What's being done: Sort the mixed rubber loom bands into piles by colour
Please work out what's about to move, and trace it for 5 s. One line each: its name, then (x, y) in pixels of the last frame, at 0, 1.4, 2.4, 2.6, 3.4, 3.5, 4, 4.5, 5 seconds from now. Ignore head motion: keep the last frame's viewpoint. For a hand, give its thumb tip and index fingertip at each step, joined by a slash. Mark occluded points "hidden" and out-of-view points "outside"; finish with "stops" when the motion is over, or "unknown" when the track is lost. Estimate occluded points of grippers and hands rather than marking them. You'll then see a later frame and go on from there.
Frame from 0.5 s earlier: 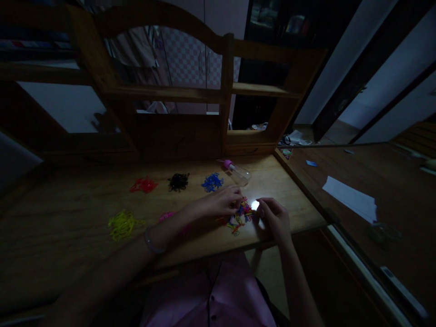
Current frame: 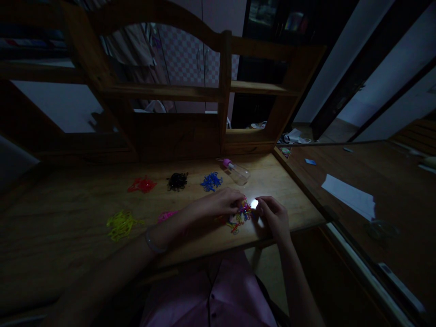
blue loom band: (242, 201) (234, 188) (213, 176) hidden hidden hidden hidden hidden hidden
small bunch of red loom bands: hidden hidden hidden hidden hidden hidden (237, 199) (228, 193) (225, 193)
left hand: (238, 210)/(239, 210) (231, 190)/(233, 186) (210, 180)/(218, 172) (207, 185)/(221, 168) (208, 185)/(215, 180) (222, 195)/(229, 190) (235, 200)/(235, 201) (225, 192)/(230, 193) (225, 192)/(228, 192)

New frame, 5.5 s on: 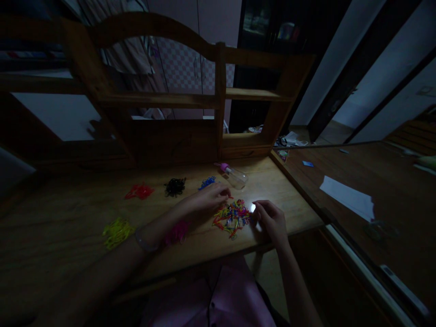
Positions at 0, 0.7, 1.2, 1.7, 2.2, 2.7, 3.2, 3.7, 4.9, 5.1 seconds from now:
small bunch of red loom bands: (228, 197) (227, 195) (216, 202) (220, 219) (220, 212) (213, 211) (186, 212) (134, 191) hidden hidden
left hand: (228, 197)/(230, 198) (226, 198)/(230, 197) (216, 198)/(220, 204) (220, 226)/(226, 226) (216, 224)/(223, 224) (214, 215)/(215, 209) (186, 211)/(186, 208) (136, 188)/(136, 186) (219, 220)/(218, 220) (220, 218)/(219, 220)
right hand: (258, 205)/(255, 206) (258, 205)/(254, 205) (245, 215)/(246, 213) (249, 211)/(249, 213) (251, 209)/(252, 211) (253, 209)/(253, 210) (256, 208)/(253, 210) stops

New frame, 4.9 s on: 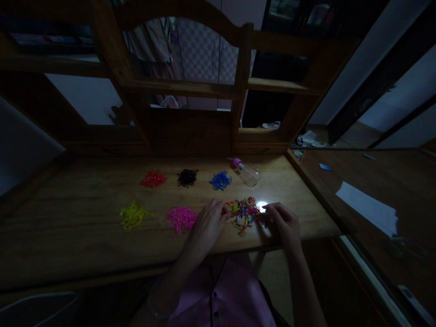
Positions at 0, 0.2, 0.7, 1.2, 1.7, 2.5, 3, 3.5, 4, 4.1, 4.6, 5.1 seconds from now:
small bunch of red loom bands: (227, 212) (229, 212) (230, 212) (225, 209) (227, 207) (145, 179) hidden hidden hidden hidden hidden hidden
small bunch of yellow loom bands: hidden hidden hidden hidden hidden hidden hidden (233, 217) (235, 214) (234, 214) (226, 204) (226, 200)
left hand: (228, 215)/(227, 215) (229, 214)/(228, 215) (232, 213)/(229, 215) (223, 211)/(223, 212) (226, 213)/(227, 212) (143, 176)/(147, 177) (226, 231)/(235, 227) (235, 226)/(236, 223) (234, 226)/(239, 225) (232, 223)/(236, 224) (224, 205)/(227, 205) (225, 201)/(229, 197)

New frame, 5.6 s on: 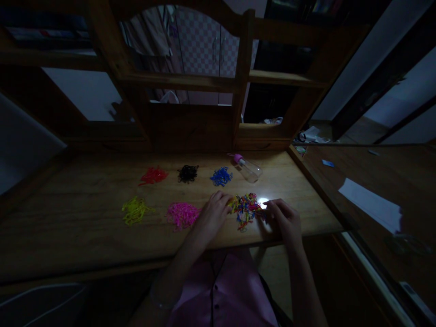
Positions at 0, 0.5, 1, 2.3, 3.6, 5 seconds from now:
left hand: (230, 207)/(236, 199) (228, 204)/(234, 204) (230, 192)/(229, 192) (233, 195)/(234, 194) unknown

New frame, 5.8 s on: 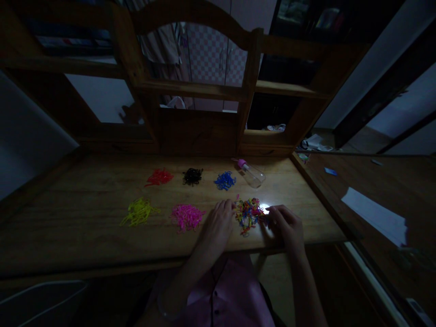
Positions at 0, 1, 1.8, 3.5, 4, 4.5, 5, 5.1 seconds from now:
small bunch of yellow loom bands: (234, 208) (238, 207) (232, 205) (130, 211) hidden hidden hidden hidden
left hand: (231, 213)/(237, 211) (232, 218)/(240, 215) (233, 209)/(231, 203) (168, 193)/(176, 185) (242, 208)/(248, 205) (245, 207)/(247, 204) (236, 203)/(239, 200) (236, 204)/(238, 200)

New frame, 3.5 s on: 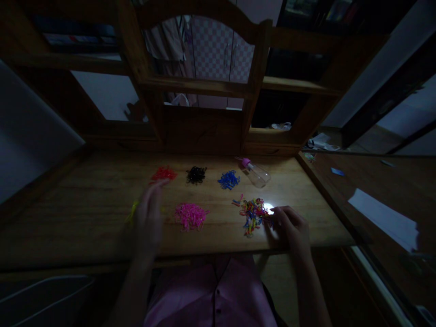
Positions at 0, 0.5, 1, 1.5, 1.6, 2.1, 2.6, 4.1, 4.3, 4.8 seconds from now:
small LED light: (270, 209) (270, 209) (270, 209) (271, 209) (271, 209) (271, 210) (270, 210) (264, 208) (263, 207) (266, 197)
small bunch of yellow loom bands: hidden hidden (244, 205) (238, 204) (240, 201) hidden hidden (230, 213) stops
left hand: (172, 192)/(180, 183) (247, 208)/(252, 205) (249, 208)/(251, 204) (240, 203)/(243, 200) (241, 204)/(243, 200) (251, 203)/(258, 198) (255, 203)/(257, 205) (230, 215)/(235, 212) (230, 215)/(235, 212) (231, 217)/(236, 215)
right hand: (279, 211)/(274, 213) (280, 210)/(274, 213) (280, 211)/(274, 213) (280, 210)/(274, 213) (279, 210)/(275, 213) (279, 210)/(275, 213) (280, 210)/(274, 213) (268, 212)/(266, 210) (270, 211)/(269, 210) (263, 199)/(259, 197)

